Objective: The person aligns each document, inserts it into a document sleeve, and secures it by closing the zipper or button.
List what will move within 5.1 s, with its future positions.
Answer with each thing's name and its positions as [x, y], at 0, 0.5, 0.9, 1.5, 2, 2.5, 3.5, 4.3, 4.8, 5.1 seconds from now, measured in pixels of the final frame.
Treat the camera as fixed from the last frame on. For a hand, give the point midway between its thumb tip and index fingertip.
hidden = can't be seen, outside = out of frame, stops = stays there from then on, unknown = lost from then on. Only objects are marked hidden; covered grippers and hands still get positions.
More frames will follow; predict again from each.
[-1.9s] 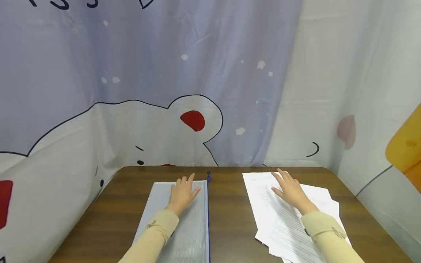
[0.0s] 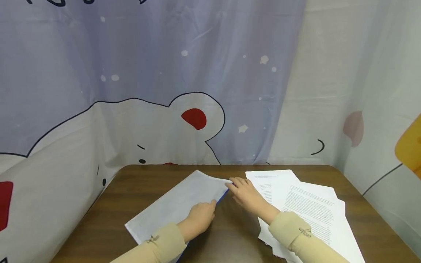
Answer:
mesh document sleeve with blue zipper: [179, 210] [184, 198] [184, 180] [194, 180] [195, 191] [191, 192] [190, 197] stops
left hand: [211, 208] [202, 195] [220, 194] [217, 185] [215, 193] [205, 201] [204, 214] [197, 216] [200, 223] [201, 221]
right hand: [227, 189] [232, 183] [230, 176] [218, 180] [220, 193] [213, 203] [217, 213] [216, 206] stops

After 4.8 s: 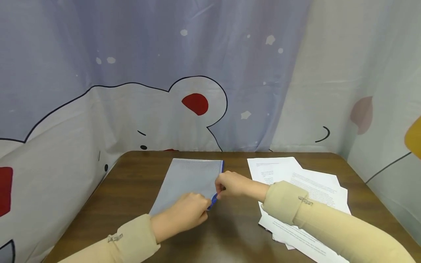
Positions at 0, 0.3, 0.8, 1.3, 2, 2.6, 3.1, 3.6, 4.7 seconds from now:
mesh document sleeve with blue zipper: [189, 186] [189, 185] [190, 188] [192, 190] [195, 194] [201, 200] [206, 207] [209, 210] [204, 196]
left hand: [201, 209] [202, 207] [205, 209] [206, 210] [205, 215] [205, 228] [216, 251] unknown
right hand: [217, 196] [218, 194] [225, 193] [228, 190] [233, 182] [244, 175] [250, 166] [251, 157] [245, 153]

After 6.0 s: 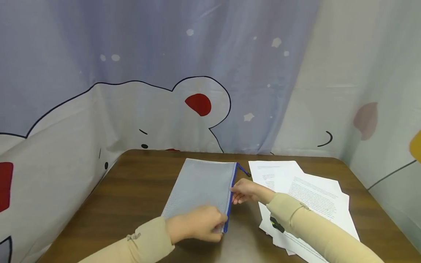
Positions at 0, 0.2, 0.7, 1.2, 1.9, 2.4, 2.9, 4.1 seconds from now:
mesh document sleeve with blue zipper: [201, 191] [200, 195] [198, 198] [197, 199] [196, 198] [196, 199] [194, 191] hidden
left hand: [217, 226] [220, 215] [220, 182] [220, 188] [219, 188] [218, 192] [212, 183] unknown
right hand: [228, 192] [228, 190] [224, 186] [221, 188] [220, 187] [220, 189] [222, 192] unknown

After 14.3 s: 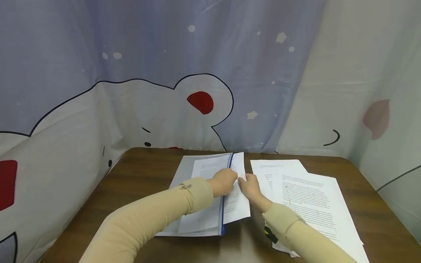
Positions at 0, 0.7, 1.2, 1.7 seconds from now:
mesh document sleeve with blue zipper: [197, 192] [206, 199] [209, 199] hidden
left hand: [228, 181] [235, 185] [238, 191] unknown
right hand: [235, 178] [232, 187] unknown

